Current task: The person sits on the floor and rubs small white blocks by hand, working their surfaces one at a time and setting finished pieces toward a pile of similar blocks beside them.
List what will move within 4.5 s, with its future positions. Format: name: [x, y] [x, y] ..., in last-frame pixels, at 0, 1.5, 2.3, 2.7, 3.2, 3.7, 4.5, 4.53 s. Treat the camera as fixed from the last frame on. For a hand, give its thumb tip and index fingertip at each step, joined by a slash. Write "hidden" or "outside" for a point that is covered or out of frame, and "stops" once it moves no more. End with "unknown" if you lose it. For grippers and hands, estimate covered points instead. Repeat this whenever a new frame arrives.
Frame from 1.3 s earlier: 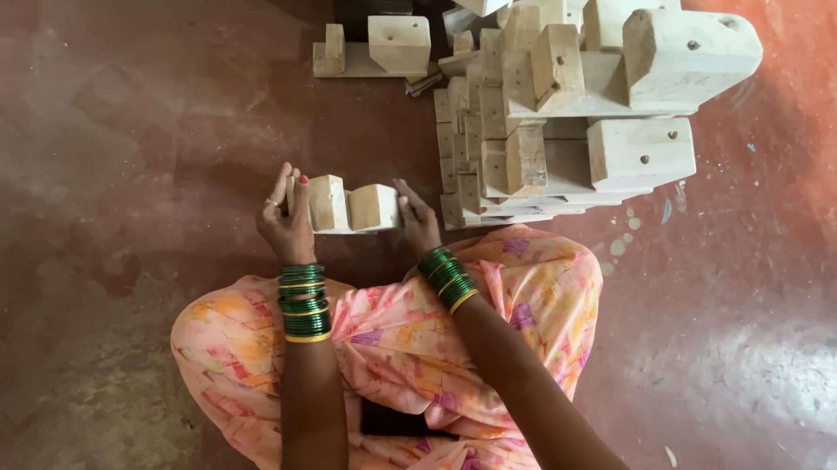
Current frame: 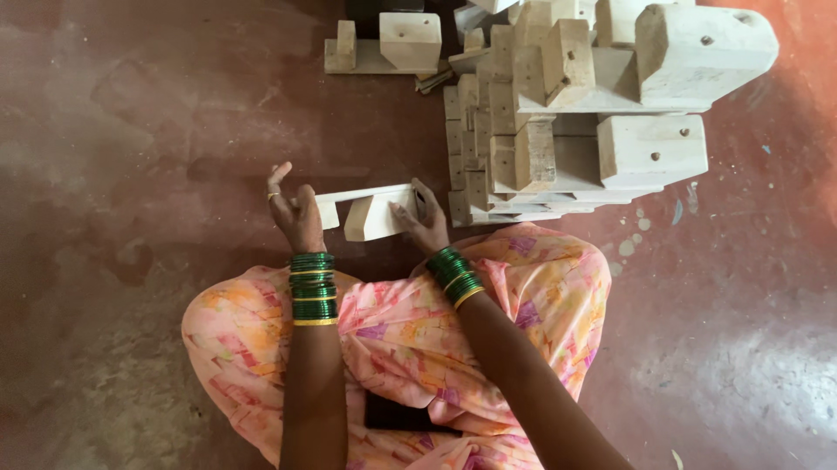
white wooden piece with two raised blocks: [365, 211] [375, 222] [351, 213] [368, 215] [357, 204] [353, 203] [345, 194] [349, 194]
gray sandpaper piece: hidden hidden [409, 234] [414, 222] [420, 205] [412, 205] [417, 199] [421, 201]
left hand: [302, 187]/[287, 163] [319, 191]/[298, 157] [296, 177]/[297, 190] [353, 187]/[338, 195] [303, 174]/[300, 188] [297, 178]/[300, 167] [292, 187]/[295, 183] [296, 186]/[298, 183]
right hand: [397, 206]/[415, 181] [340, 219]/[328, 192] [412, 207]/[410, 207] [400, 197]/[394, 187] [421, 190]/[422, 178] [412, 193]/[407, 182] [436, 196]/[444, 182] [434, 196]/[443, 184]

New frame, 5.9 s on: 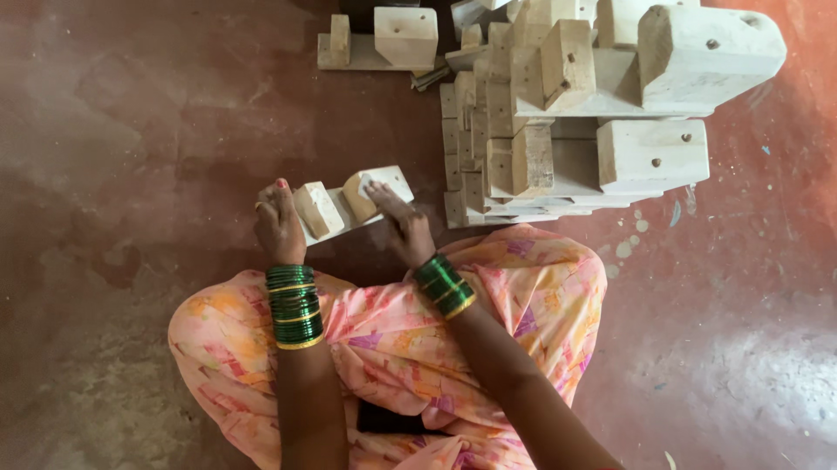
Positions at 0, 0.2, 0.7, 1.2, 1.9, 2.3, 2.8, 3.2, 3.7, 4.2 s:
white wooden piece with two raised blocks: [349, 204] [351, 204] [361, 208] [353, 213] [355, 216] [352, 208] [362, 211] [380, 212] [374, 214] [362, 203]
left hand: [282, 183]/[286, 190] [290, 179]/[295, 191] [312, 188]/[319, 185] [305, 176]/[309, 186] [289, 172]/[279, 177] [296, 181]/[282, 171] [331, 194]/[293, 141] [331, 187]/[315, 142] [337, 185]/[301, 158] [315, 189]/[321, 169]
right hand: [393, 214]/[379, 191] [415, 191]/[410, 178] [408, 191]/[409, 176] [395, 203]/[402, 184] [404, 199]/[401, 201] [395, 198]/[391, 189] [412, 184]/[403, 178] [353, 223]/[341, 201] [366, 222]/[358, 193] [415, 190]/[414, 173]

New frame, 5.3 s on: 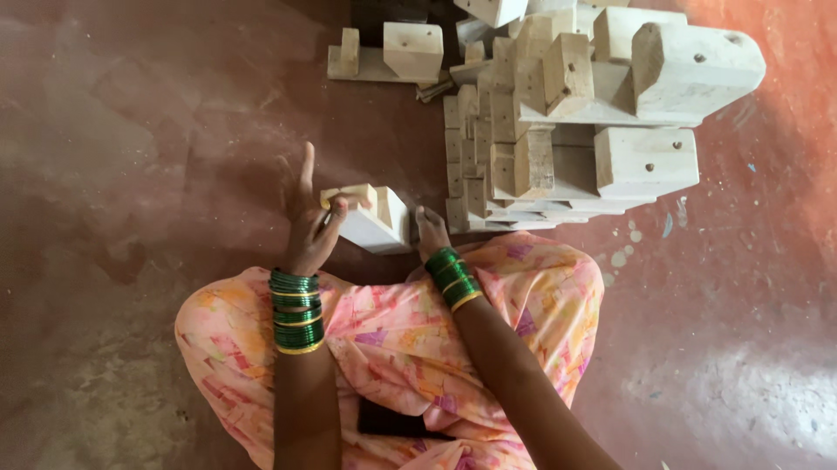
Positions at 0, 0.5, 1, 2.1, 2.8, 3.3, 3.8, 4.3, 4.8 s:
white wooden piece with two raised blocks: [369, 218] [353, 199] [365, 210] [360, 236] [375, 235] [374, 232] [369, 231] [357, 230] [360, 212]
gray sandpaper piece: [416, 226] [387, 210] [427, 211] hidden [385, 188] [392, 206] [392, 213] hidden hidden
left hand: [346, 203]/[351, 196] [304, 183]/[274, 170] [329, 207]/[292, 160] [322, 193]/[322, 175] [357, 189]/[355, 173] [345, 187]/[345, 170] [336, 183]/[339, 167] [309, 179]/[308, 171] [309, 178]/[311, 173]
right hand: [416, 197]/[408, 200] [388, 217]/[385, 200] [429, 200]/[432, 187] [395, 231]/[391, 228] [396, 193]/[381, 168] [389, 210]/[376, 190] [386, 217]/[374, 209] [397, 228]/[390, 228] [411, 199]/[403, 189]

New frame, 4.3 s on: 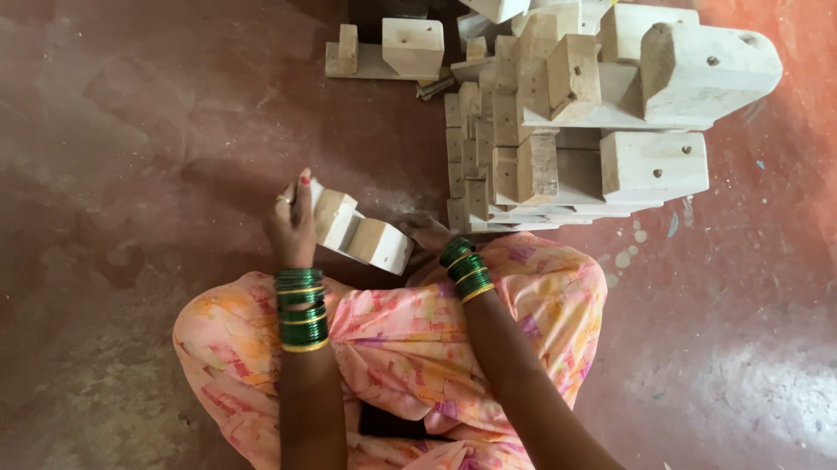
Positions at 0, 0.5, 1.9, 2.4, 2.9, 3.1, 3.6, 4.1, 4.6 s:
white wooden piece with two raised blocks: [357, 231] [360, 213] [371, 220] [374, 217] [363, 190] [365, 190] [366, 192] [361, 188] [358, 190]
gray sandpaper piece: hidden hidden [372, 200] [368, 202] [358, 200] [365, 200] [385, 217] [391, 227] [363, 249]
left hand: [307, 180]/[306, 171] [308, 180]/[310, 174] [350, 189]/[355, 176] [338, 189]/[346, 183] [317, 186]/[332, 175] [329, 188]/[343, 178] [328, 183]/[337, 170] [329, 187]/[338, 173] [317, 187]/[324, 180]
right hand: [398, 226]/[391, 226] [412, 198]/[404, 187] [380, 214]/[367, 190] [378, 218]/[364, 195] [362, 233]/[344, 202] [376, 218]/[352, 193] [398, 236]/[376, 203] [406, 226]/[393, 216] [376, 249]/[367, 232]

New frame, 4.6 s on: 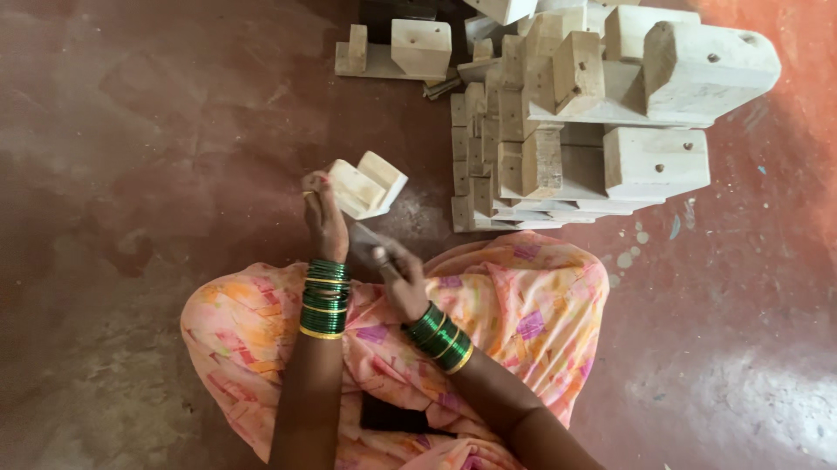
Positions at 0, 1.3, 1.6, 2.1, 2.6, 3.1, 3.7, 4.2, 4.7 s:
white wooden piece with two raised blocks: [364, 187] [379, 203] [373, 207] [375, 206] [381, 220] [382, 223] [377, 225] [377, 229] [379, 222]
gray sandpaper piece: [368, 244] [437, 204] [415, 193] [429, 194] [443, 195] [418, 212] [387, 202] [392, 194] [383, 213]
left hand: [324, 182]/[330, 176] [349, 197]/[349, 175] [347, 186]/[337, 166] [337, 178]/[318, 165] [355, 195]/[350, 192] [370, 194]/[348, 209] [349, 187]/[351, 166] [366, 197]/[364, 186] [347, 183]/[354, 181]
right hand: [380, 245]/[371, 228] [446, 197]/[440, 194] [417, 192]/[413, 176] [405, 204]/[410, 177] [442, 187]/[441, 181] [418, 209]/[418, 204] [393, 214]/[385, 199] [397, 202]/[391, 190] [397, 225]/[388, 212]

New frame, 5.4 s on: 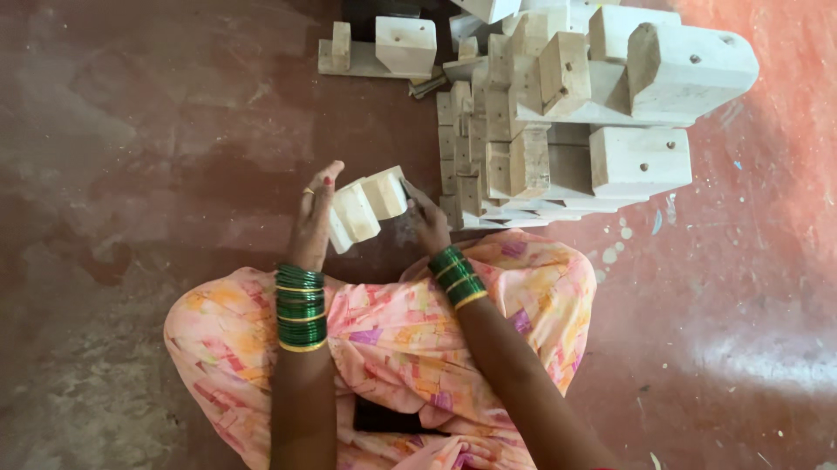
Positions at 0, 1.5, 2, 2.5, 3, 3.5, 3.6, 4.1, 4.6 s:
white wooden piece with two raised blocks: [364, 209] [361, 199] [362, 196] [351, 197] [357, 197] [385, 213] [379, 205] [377, 208] [351, 197]
left hand: [323, 182]/[334, 168] [309, 183]/[309, 179] [317, 183]/[322, 168] [300, 184]/[306, 176] [301, 182]/[310, 174] [360, 193]/[365, 176] [354, 186]/[356, 175] [357, 195]/[348, 167] [307, 190]/[287, 174]
right hand: [408, 199]/[407, 183] [361, 222]/[353, 190] [383, 204]/[389, 178] [368, 202]/[363, 176] [409, 198]/[412, 177] [408, 200]/[399, 179] [412, 206]/[405, 187] [419, 192]/[420, 172] [379, 233]/[372, 198]

